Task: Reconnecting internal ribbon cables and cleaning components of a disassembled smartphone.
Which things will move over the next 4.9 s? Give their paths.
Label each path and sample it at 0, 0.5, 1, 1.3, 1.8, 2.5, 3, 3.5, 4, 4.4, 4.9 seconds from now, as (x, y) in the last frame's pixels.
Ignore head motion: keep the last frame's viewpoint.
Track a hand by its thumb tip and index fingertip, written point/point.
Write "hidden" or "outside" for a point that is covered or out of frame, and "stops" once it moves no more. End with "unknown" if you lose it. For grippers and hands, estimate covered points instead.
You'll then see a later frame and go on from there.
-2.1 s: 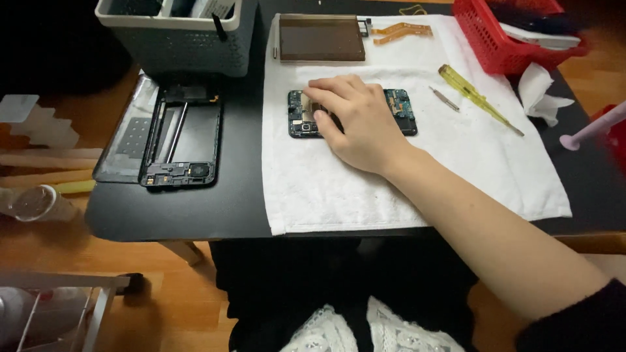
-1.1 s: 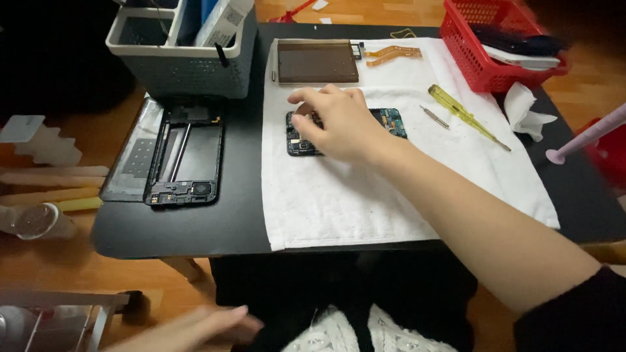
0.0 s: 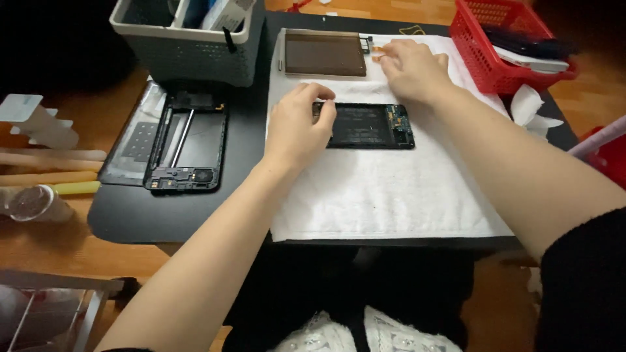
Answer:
wide orange ribbon cable: (379, 57) (374, 58) (376, 56) (376, 57) (370, 85) (363, 111) (365, 127) (361, 118) stops
left hand: (327, 103)/(334, 101) (324, 106)/(333, 105) (320, 96)/(331, 103) (320, 99)/(331, 103) (356, 109)/(346, 70) (337, 104)/(350, 91) (303, 108)/(319, 77) (309, 110)/(323, 81) (320, 113)/(324, 88) (313, 112)/(323, 89) (321, 117)/(324, 89)
right hand: (386, 57)/(382, 53) (390, 52)/(377, 49) (389, 58)/(378, 57) (398, 60)/(377, 53) (384, 58)/(373, 41) (391, 111)/(393, 93) (390, 105)/(399, 91) (390, 107)/(398, 90) (390, 108)/(390, 93) stops

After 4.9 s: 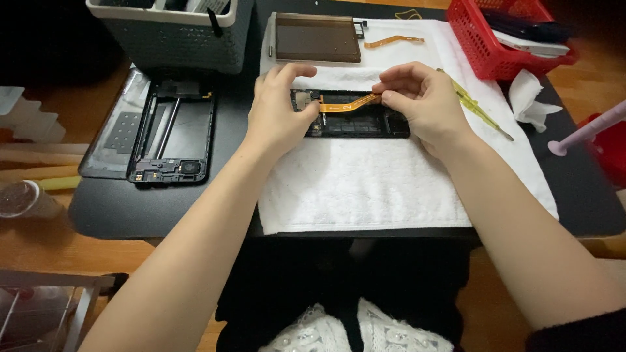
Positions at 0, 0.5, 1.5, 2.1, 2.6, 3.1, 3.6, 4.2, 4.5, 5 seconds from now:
left hand: (312, 105)/(314, 76) (306, 109)/(316, 68) (302, 108)/(318, 76) (303, 109)/(326, 76) (301, 109)/(321, 71) (293, 109)/(318, 88) (298, 108)/(320, 87) (298, 105)/(319, 88) (294, 109)/(320, 90) (301, 105)/(321, 91)
right hand: (381, 96)/(380, 79) (386, 84)/(391, 67) (388, 97)/(398, 95) (390, 91)/(394, 97) (388, 97)/(393, 98) (387, 96)/(392, 97) (384, 95)/(393, 96) (383, 96)/(388, 94) (387, 91)/(386, 97) (391, 90)/(393, 95)

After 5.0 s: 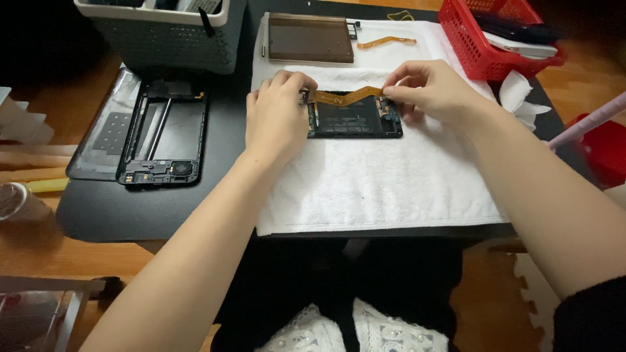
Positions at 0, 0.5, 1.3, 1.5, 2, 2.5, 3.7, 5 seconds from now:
wide orange ribbon cable: (348, 99) (348, 108) (347, 105) (348, 105) (345, 106) (315, 108) stops
right hand: (385, 90)/(387, 95) (379, 91)/(385, 96) (381, 95)/(386, 94) (380, 95)/(392, 95) (362, 75)/(359, 74) (324, 120)/(318, 111) (316, 124)/(316, 119) (318, 117)/(315, 112)

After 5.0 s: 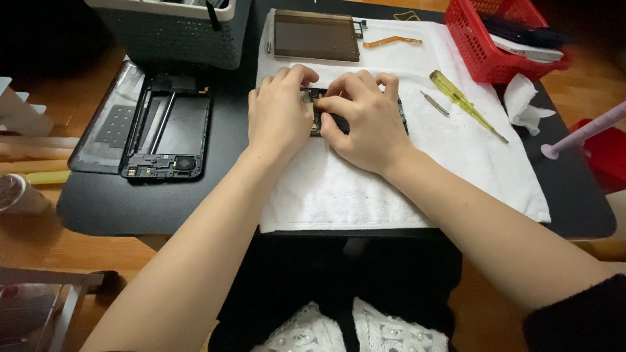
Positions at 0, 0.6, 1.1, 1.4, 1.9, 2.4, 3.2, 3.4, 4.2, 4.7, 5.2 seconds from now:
wide orange ribbon cable: (321, 104) hidden hidden hidden (323, 100) (326, 108) hidden hidden hidden (339, 108) (325, 105)
right hand: (324, 114)/(321, 109) (337, 110)/(322, 114) (336, 112)/(325, 113) (335, 110)/(325, 115) (333, 111)/(326, 113) (336, 112)/(321, 107) (345, 119)/(326, 119) (342, 117)/(323, 119) (333, 119)/(323, 121) (332, 115)/(319, 111) (333, 102)/(319, 106)

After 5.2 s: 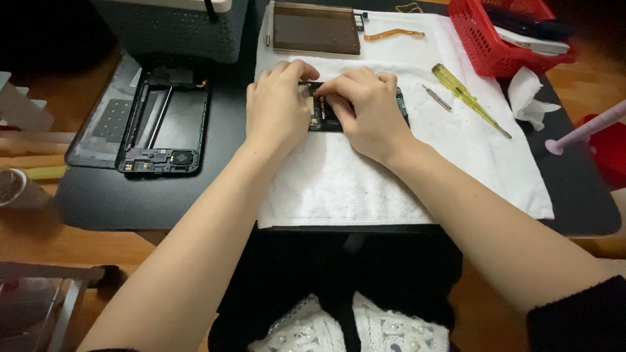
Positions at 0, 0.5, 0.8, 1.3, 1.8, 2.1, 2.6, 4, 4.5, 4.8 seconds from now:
left hand: (295, 98)/(313, 82) (295, 92)/(318, 82) (300, 91)/(318, 82) (314, 92)/(326, 95) (316, 89)/(324, 94) (318, 91)/(327, 93) (317, 90)/(328, 97) (286, 84)/(306, 71) (284, 92)/(306, 73) (285, 92)/(306, 74)
right hand: (332, 96)/(317, 100) (337, 87)/(325, 78) (337, 84)/(325, 74) (340, 79)/(329, 73) (340, 78)/(328, 76) (341, 78)/(328, 75) (339, 80)/(328, 77) (341, 92)/(321, 91) (346, 98)/(316, 104) (338, 105)/(314, 105)

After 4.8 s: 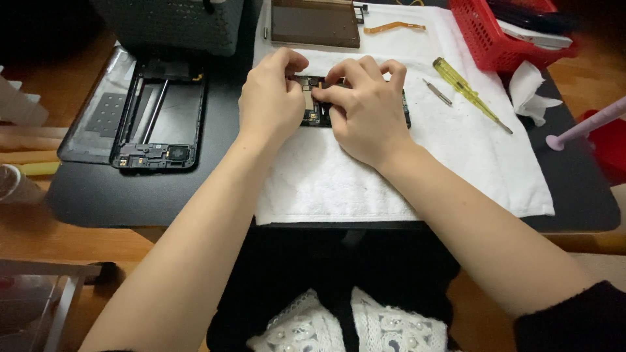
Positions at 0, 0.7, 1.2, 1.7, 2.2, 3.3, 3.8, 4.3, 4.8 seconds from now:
wide orange ribbon cable: (332, 97) (338, 98) (342, 98) (349, 97) (354, 83) (347, 93) hidden hidden hidden
left hand: (283, 87)/(305, 68) (289, 87)/(305, 75) (293, 83)/(310, 71) (301, 91)/(313, 72) (299, 89)/(312, 71) (298, 87)/(313, 76) (299, 87)/(314, 76) (297, 88)/(315, 75) (299, 89)/(314, 82)
right hand: (338, 101)/(313, 100) (337, 101)/(333, 117) (325, 88)/(326, 80) (321, 98)/(333, 99) (326, 79)/(337, 85) (318, 90)/(329, 97) (317, 92)/(327, 94) stops

